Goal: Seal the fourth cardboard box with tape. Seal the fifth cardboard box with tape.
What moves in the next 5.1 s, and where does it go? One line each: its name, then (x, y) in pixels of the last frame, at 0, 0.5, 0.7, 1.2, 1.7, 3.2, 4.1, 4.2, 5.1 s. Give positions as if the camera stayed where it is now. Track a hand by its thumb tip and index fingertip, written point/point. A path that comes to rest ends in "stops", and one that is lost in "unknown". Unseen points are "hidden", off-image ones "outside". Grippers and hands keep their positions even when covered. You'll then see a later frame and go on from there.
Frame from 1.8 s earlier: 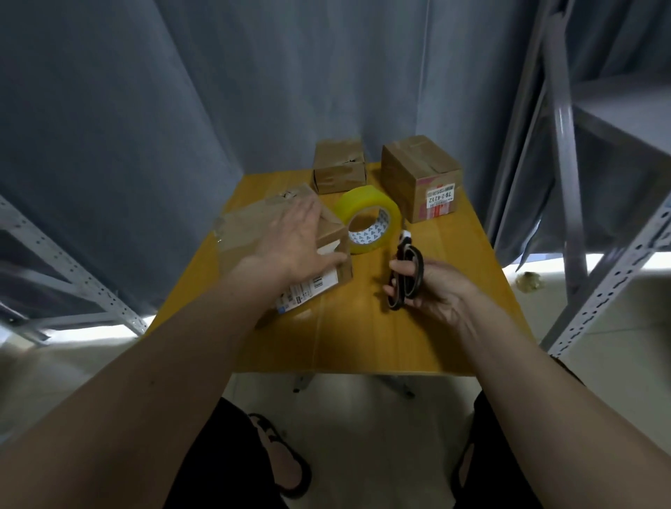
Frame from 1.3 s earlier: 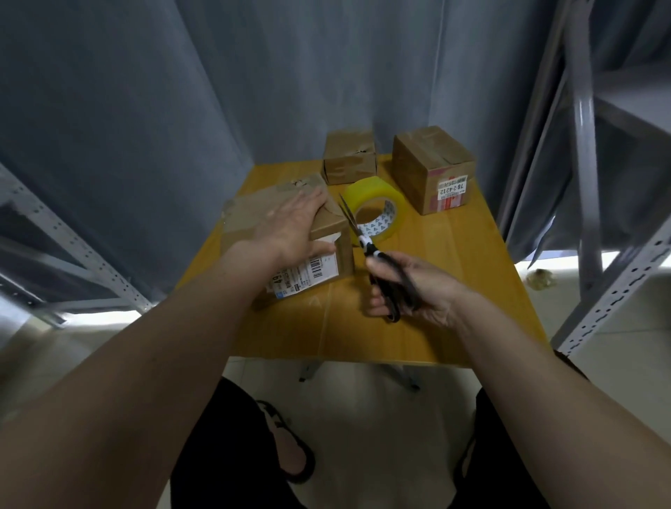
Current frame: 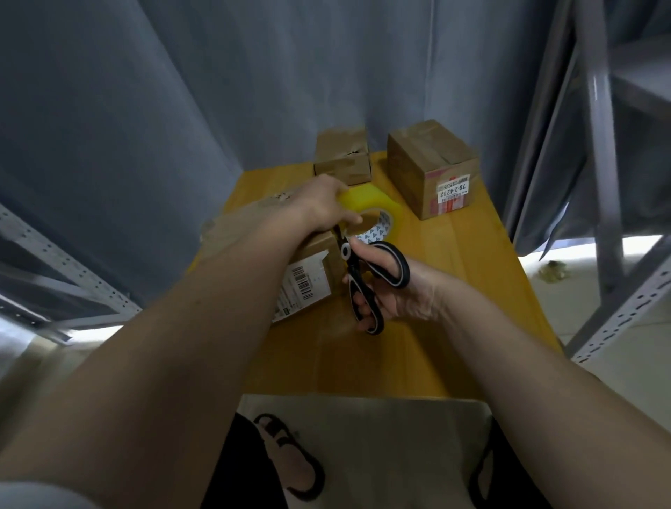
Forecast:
black and white scissors: (362, 271) (359, 268) (360, 269) (386, 271) (437, 269) stops
yellow tape roll: (369, 213) (366, 215) (370, 209) (340, 149) (249, 129) (171, 134) (202, 154) (234, 161) (335, 211)
large cardboard box with white shipping label: (275, 257) (275, 257) (275, 257) (275, 257) (268, 258) (236, 259) (254, 196) (236, 184) (236, 184)
left hand: (364, 221)/(345, 188) (364, 213)/(344, 188) (367, 205)/(347, 189) (322, 163)/(312, 163) (251, 160)/(263, 158) (187, 161)/(201, 163) (209, 177)/(225, 173) (239, 179)/(250, 179) (327, 208)/(310, 230)
right hand: (344, 244)/(345, 288) (336, 240)/(339, 276) (334, 243)/(340, 277) (362, 265)/(388, 272) (290, 208)/(305, 195) (264, 286)/(247, 222) (290, 224)/(294, 193) (311, 241)/(317, 212) (413, 182)/(494, 150)

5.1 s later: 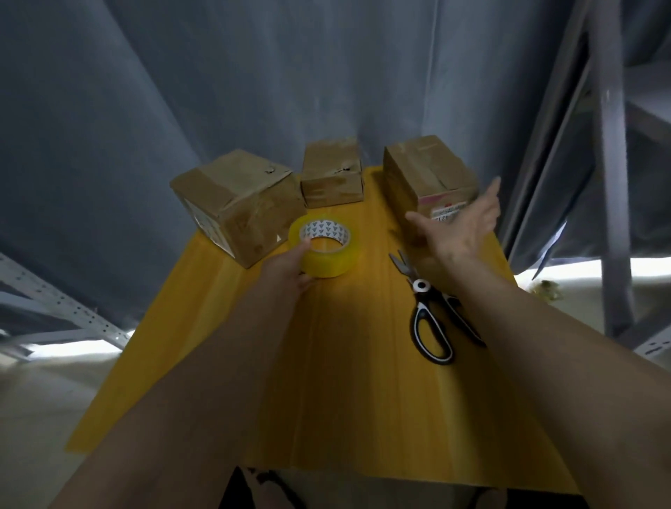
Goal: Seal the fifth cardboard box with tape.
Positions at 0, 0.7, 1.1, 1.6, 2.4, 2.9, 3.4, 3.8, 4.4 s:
cardboard box with red markings and stickers: (430, 186) (385, 175) (327, 209) (262, 204) (229, 241) (249, 264) (245, 230) (395, 147) (427, 167)
left hand: (313, 236)/(295, 257) (338, 201)/(300, 204) (329, 189)/(318, 207) (278, 229)/(216, 198) (271, 248)/(143, 229) (248, 259)/(195, 257) (241, 209)/(204, 224) (380, 148)/(390, 172) (342, 178)/(340, 164)
right hand: (411, 211)/(500, 180) (385, 239)/(446, 164) (337, 286)/(336, 241) (312, 296)/(321, 257) (258, 317)/(274, 281) (286, 316)/(282, 282) (271, 284)/(288, 214) (388, 212)/(385, 143) (420, 200)/(429, 151)

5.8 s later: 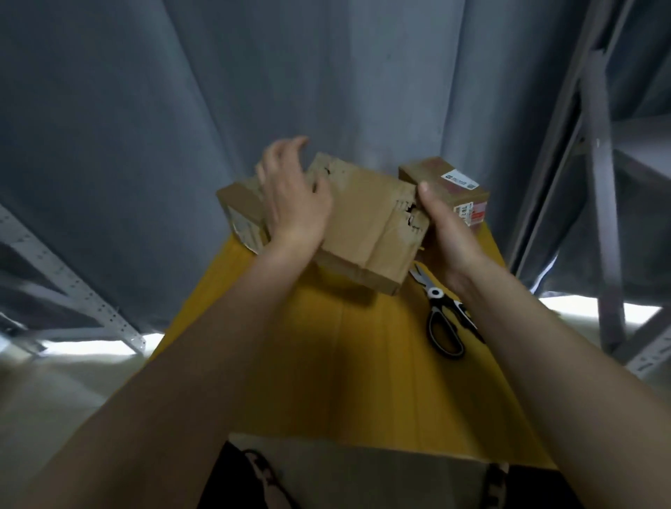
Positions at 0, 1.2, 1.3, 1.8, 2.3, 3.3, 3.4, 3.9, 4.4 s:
flat plain cardboard box: (364, 222) (330, 341) (332, 340) (333, 348) (333, 351) (336, 350) (337, 351) (342, 353) (352, 338)
left hand: (316, 174)/(305, 142) (282, 306)/(274, 299) (283, 307)/(277, 300) (277, 310)/(273, 313) (281, 311)/(276, 315) (283, 291)/(277, 300) (289, 291)/(284, 303) (311, 285)/(309, 270) (360, 295)/(346, 265)
right hand: (416, 185)/(395, 199) (371, 279)/(377, 288) (371, 282)/(380, 274) (282, 305)/(289, 305) (290, 304)/(296, 303) (301, 296)/(300, 288) (302, 292)/(301, 287) (369, 259)/(352, 256) (361, 261)/(355, 248)

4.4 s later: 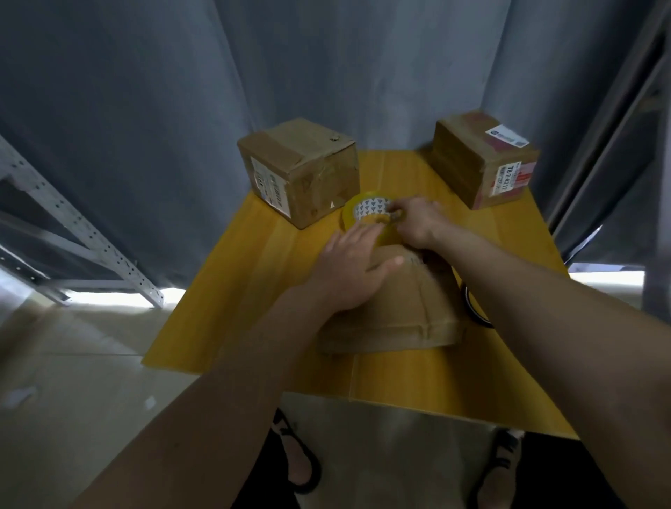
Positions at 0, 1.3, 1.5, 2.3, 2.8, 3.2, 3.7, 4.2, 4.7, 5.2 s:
yellow tape roll: (370, 215) (362, 195) (367, 199) (397, 204) (388, 195) (385, 204) (377, 195) (369, 202) (380, 199) (375, 203)
left hand: (397, 255)/(380, 223) (345, 154)/(365, 168) (340, 158)/(371, 179) (389, 189)/(397, 193) (403, 232)/(396, 198) (420, 238)/(343, 150) (393, 172)/(362, 157) (337, 159)/(398, 197) (400, 148)/(357, 149) (357, 149)/(387, 187)
right hand: (395, 221)/(387, 206) (357, 178)/(352, 177) (362, 220)/(362, 177) (398, 165)/(379, 189) (381, 206)/(370, 184) (389, 178)/(377, 191) (395, 161)/(375, 179) (385, 232)/(375, 208) (404, 147)/(383, 180) (383, 225)/(367, 195)

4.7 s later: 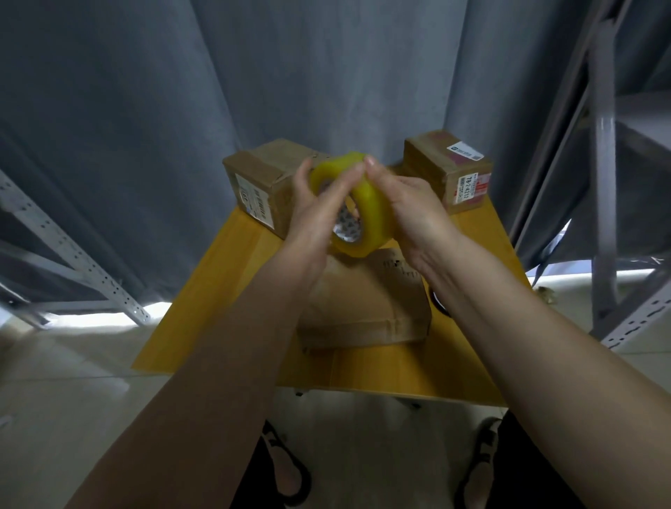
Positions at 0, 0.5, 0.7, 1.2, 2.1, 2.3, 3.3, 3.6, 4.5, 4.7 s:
yellow tape roll: (351, 206) (346, 210) (349, 213) (357, 222) (344, 211) (348, 208) (307, 218) (313, 228) (320, 202) (315, 220)
left hand: (361, 160)/(329, 164) (327, 163)/(357, 195) (324, 164)/(360, 196) (353, 171)/(333, 170) (328, 168)/(361, 195) (344, 171)/(338, 168) (282, 177)/(317, 207) (317, 178)/(302, 183) (334, 213)/(315, 190) (308, 181)/(319, 200)
right hand: (365, 159)/(350, 188) (350, 225)/(337, 201) (346, 217)/(339, 206) (360, 180)/(340, 202) (346, 226)/(341, 215) (348, 192)/(338, 198) (302, 184)/(307, 211) (315, 174)/(304, 221) (336, 166)/(307, 193) (316, 186)/(300, 202)

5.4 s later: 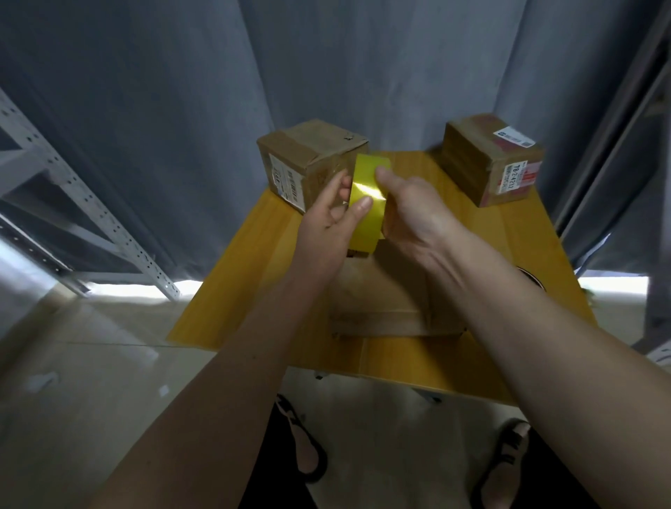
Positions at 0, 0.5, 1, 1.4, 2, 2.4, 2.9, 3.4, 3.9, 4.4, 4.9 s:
yellow tape roll: (367, 204) (366, 209) (334, 196) (335, 204) (330, 204) (342, 198) (344, 206) (349, 199) (351, 201) (355, 205) (355, 208)
left hand: (364, 204)/(350, 175) (322, 170)/(342, 173) (308, 151)/(357, 180) (305, 176)/(358, 195) (302, 182)/(356, 198) (315, 158)/(368, 184) (313, 179)/(372, 195) (331, 167)/(377, 178) (320, 171)/(382, 178) (317, 174)/(376, 186) (325, 172)/(379, 194)
right hand: (375, 174)/(350, 185) (358, 175)/(345, 196) (337, 207)/(327, 187) (355, 228)/(338, 203) (350, 224)/(334, 196) (337, 202)/(334, 181) (372, 230)/(346, 193) (324, 186)/(368, 194) (338, 204)/(363, 201) (356, 213)/(359, 200) (359, 225)/(361, 217)

